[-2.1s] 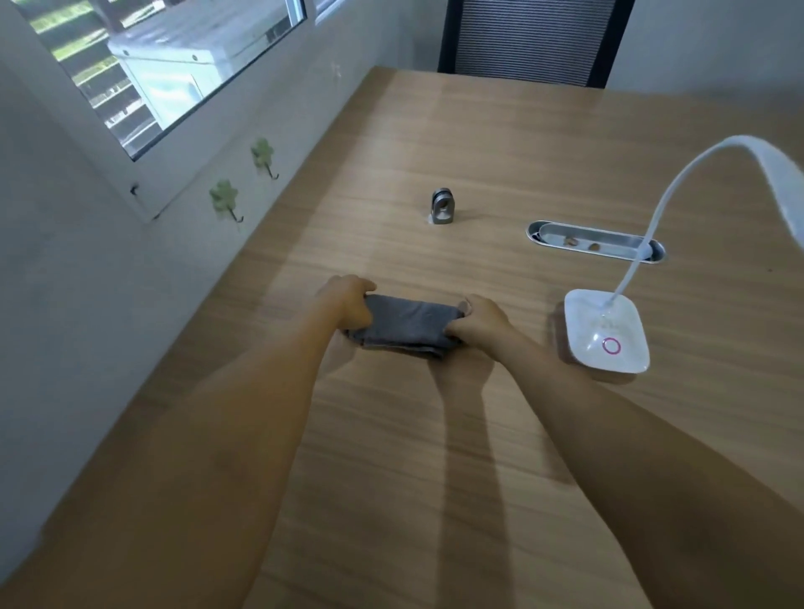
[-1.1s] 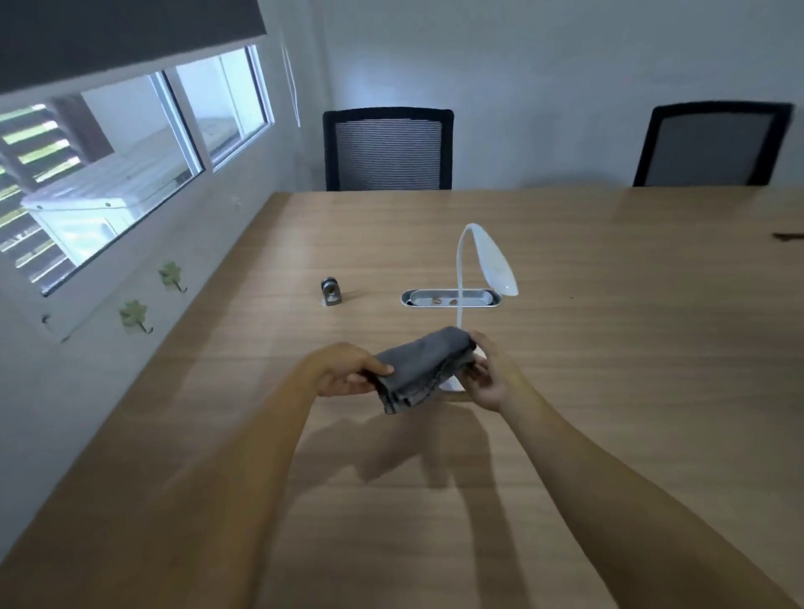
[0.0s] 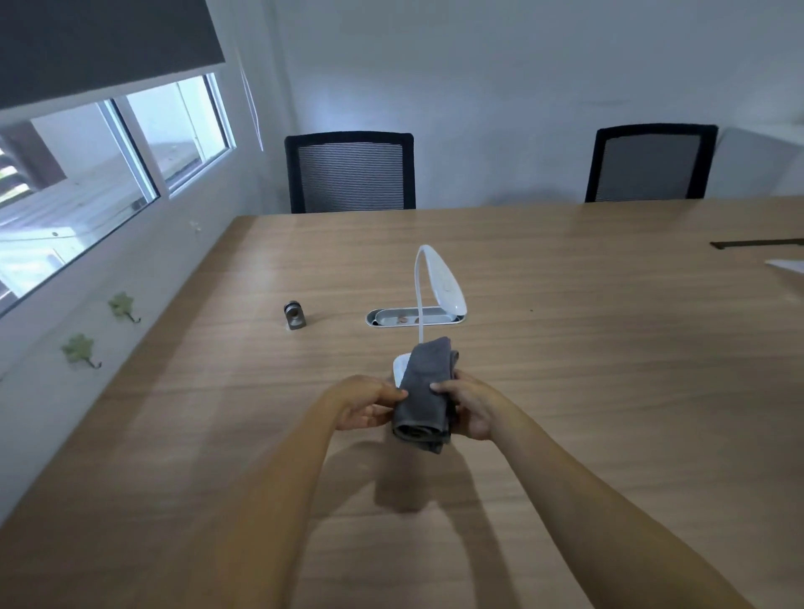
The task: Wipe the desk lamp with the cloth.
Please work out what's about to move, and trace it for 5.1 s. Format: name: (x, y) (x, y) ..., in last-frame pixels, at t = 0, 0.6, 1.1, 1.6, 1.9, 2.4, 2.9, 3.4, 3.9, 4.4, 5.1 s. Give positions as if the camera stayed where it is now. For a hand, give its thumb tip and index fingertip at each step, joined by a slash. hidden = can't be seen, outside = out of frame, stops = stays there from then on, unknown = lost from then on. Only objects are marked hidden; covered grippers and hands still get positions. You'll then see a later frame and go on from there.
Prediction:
folded grey cloth: (425, 393) (482, 371) (474, 229) (491, 305) (495, 268) (506, 303) (498, 341) (428, 356) (418, 364) (416, 377) (444, 374)
left hand: (407, 395)/(410, 398) (412, 227)/(418, 251) (429, 238)/(429, 262) stops
right hand: (429, 389)/(424, 371) (485, 368)/(484, 345) (494, 235)/(474, 203) (533, 301)/(490, 293) (521, 269)/(496, 242) (532, 299)/(505, 280) (534, 337)/(500, 323) (451, 370)/(435, 356) (440, 368)/(426, 361) (432, 380)/(420, 365) (452, 370)/(453, 369)

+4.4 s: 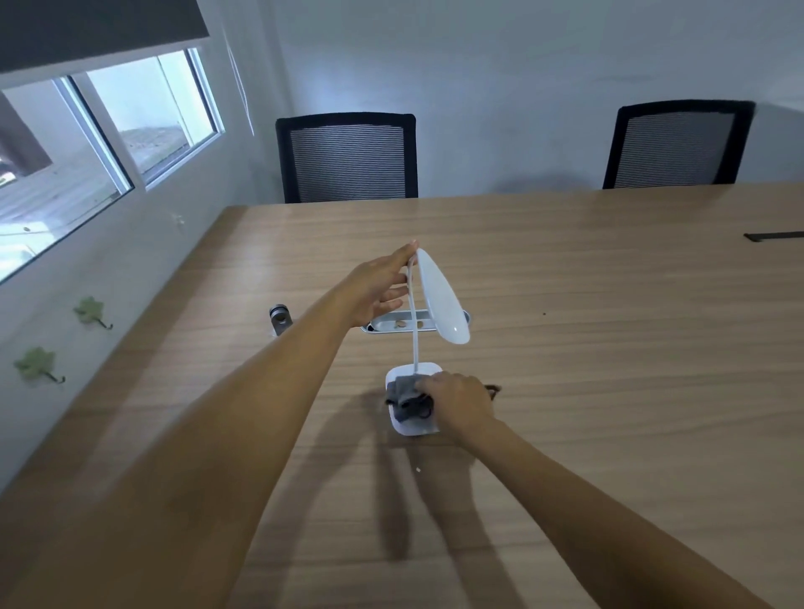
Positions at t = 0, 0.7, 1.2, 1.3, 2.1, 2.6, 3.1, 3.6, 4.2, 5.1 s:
folded grey cloth: (412, 398) (444, 395) (472, 400) (438, 385) (372, 360) (385, 359) (463, 400) (452, 382) (441, 396) (434, 369)
right hand: (430, 402)/(418, 384) (454, 390)/(454, 390) (468, 377)/(470, 382) (454, 380)/(453, 380) (384, 366)/(388, 357) (402, 366)/(401, 367) (468, 392)/(481, 395) (464, 370)/(459, 374) (447, 391)/(446, 392) (440, 353)/(434, 345)

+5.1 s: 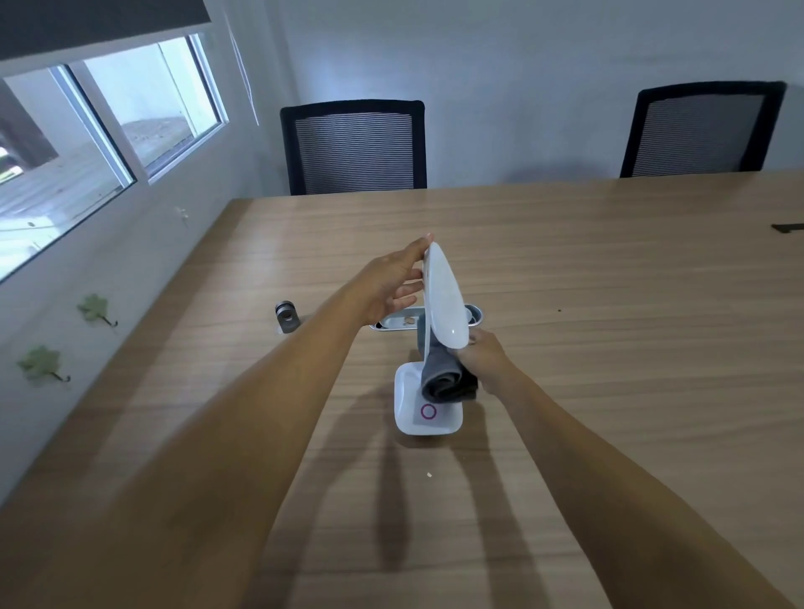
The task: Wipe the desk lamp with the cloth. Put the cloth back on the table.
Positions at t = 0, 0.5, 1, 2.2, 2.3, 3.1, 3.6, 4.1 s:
folded grey cloth: (445, 369) (455, 392) (441, 384) (449, 439) (458, 421) (411, 437) (232, 472) (201, 513)
left hand: (435, 238)/(438, 261) (436, 239)/(437, 261) (434, 238)/(435, 260) (435, 237)/(436, 261) (434, 237)/(436, 261) (367, 433)/(371, 417) (192, 463)/(180, 466) (158, 497)/(156, 492)
right hand: (451, 352)/(444, 344) (472, 383)/(474, 375) (455, 376)/(466, 366) (463, 417)/(426, 413) (471, 408)/(437, 400) (415, 427)/(403, 410) (279, 451)/(270, 442) (243, 486)/(252, 475)

